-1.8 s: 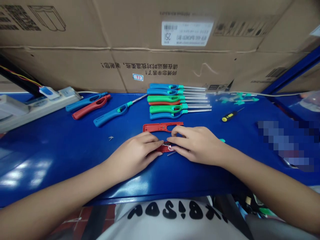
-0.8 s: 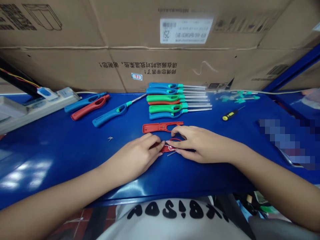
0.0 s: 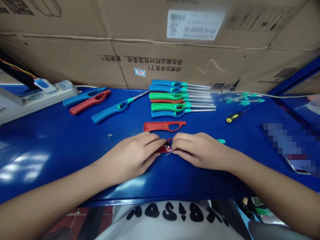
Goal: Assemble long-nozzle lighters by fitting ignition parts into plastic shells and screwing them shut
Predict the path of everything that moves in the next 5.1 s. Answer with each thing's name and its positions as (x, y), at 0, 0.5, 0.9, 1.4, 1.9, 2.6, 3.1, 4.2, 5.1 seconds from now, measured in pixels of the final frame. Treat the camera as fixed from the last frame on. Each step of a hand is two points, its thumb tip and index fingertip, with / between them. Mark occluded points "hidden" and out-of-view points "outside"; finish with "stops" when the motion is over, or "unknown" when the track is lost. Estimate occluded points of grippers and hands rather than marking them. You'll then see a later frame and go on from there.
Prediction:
left hand: (159, 152)/(166, 145) (159, 153)/(169, 144) (158, 154)/(168, 147) (157, 157)/(168, 151) stops
right hand: (176, 152)/(174, 152) (178, 147)/(178, 150) (177, 148)/(178, 150) (178, 147)/(179, 150) (177, 150)/(178, 152) (179, 148)/(180, 150) (180, 146)/(179, 148) (184, 146)/(184, 150) (184, 148)/(182, 151)

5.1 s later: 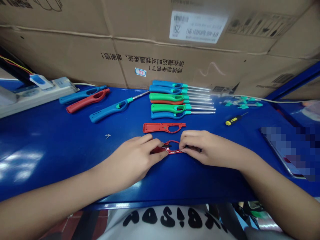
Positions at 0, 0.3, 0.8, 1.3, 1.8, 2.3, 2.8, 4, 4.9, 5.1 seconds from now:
left hand: (156, 158)/(168, 154) (156, 159)/(168, 154) (157, 158)/(169, 154) (157, 157)/(169, 153) (157, 155)/(170, 151) (156, 152)/(168, 150) (160, 152)/(168, 148) (163, 152)/(168, 150) (162, 151)/(165, 146) (162, 150)/(165, 146)
right hand: (184, 150)/(182, 154) (184, 148)/(182, 151) (184, 149)/(182, 153) (181, 149)/(180, 150) (200, 119)/(196, 118) (240, 109)/(239, 105) (216, 107)/(214, 107) (181, 148)/(179, 149) (177, 148)/(177, 151) (177, 146)/(176, 149)

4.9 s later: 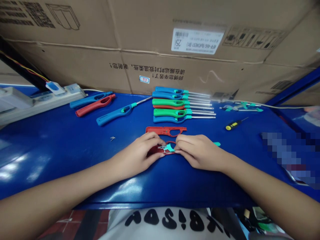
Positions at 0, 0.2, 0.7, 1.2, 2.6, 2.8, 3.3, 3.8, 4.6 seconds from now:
right hand: (178, 150)/(178, 153) (178, 149)/(177, 152) (180, 153)/(179, 155) (172, 151)/(171, 152) (175, 149)/(178, 149) (173, 148)/(179, 150) (174, 148)/(180, 147) (181, 148)/(179, 149) (230, 105)/(231, 105)

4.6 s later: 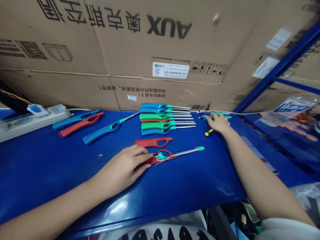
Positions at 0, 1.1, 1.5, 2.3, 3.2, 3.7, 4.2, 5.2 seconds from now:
clear lighter gas tank: hidden (207, 116) (178, 126) (148, 154) (149, 159) (149, 161) (148, 157) (150, 158)
left hand: (148, 164)/(155, 160) (150, 164)/(157, 153) (150, 162)/(158, 145) (152, 157)/(151, 156) (153, 163)/(156, 159) (154, 164)/(158, 160) (152, 159)/(155, 157) (152, 161)/(157, 157)
right hand: (206, 115)/(207, 115) (209, 119)/(208, 119) (182, 127)/(179, 125) (165, 166)/(160, 163) (160, 159)/(162, 157) (160, 157)/(162, 159) (165, 160)/(164, 160) (163, 157)/(163, 158)

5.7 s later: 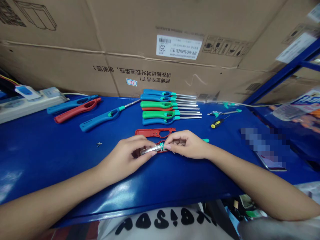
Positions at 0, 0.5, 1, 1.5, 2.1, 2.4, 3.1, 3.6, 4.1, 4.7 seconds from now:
left hand: (155, 152)/(159, 149) (155, 153)/(159, 149) (156, 155)/(159, 151) (156, 155)/(160, 152) (156, 153)/(159, 148) (156, 151)/(159, 147) (156, 151)/(158, 146) (155, 150)/(157, 146) (155, 149)/(158, 145) (150, 149)/(153, 147)
right hand: (165, 149)/(165, 151) (164, 148)/(165, 150) (164, 150)/(165, 152) (162, 153)/(163, 154) (162, 145)/(166, 147) (162, 145)/(166, 147) (160, 143)/(162, 147) (160, 142)/(165, 147) (159, 145)/(165, 148) (165, 140)/(164, 139)

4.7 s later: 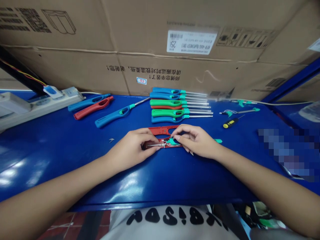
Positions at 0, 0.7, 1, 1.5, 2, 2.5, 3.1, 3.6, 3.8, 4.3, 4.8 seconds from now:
red lighter shell cover: (165, 130) (165, 130) (165, 130) (165, 130) (165, 130) (164, 130) (170, 137) (170, 144) stops
left hand: (159, 147)/(161, 144) (158, 146)/(161, 145) (157, 146)/(161, 146) (161, 150)/(161, 149) (163, 150)/(161, 150) (162, 150)/(164, 147) (160, 144)/(164, 133) (160, 150)/(164, 143) stops
right hand: (174, 138)/(173, 137) (175, 154)/(162, 148) (172, 156)/(163, 149) (172, 158)/(164, 149) (173, 154)/(166, 149) (181, 134)/(175, 132) (183, 133)/(179, 132) (179, 150)/(173, 140) (179, 150)/(173, 141) stops

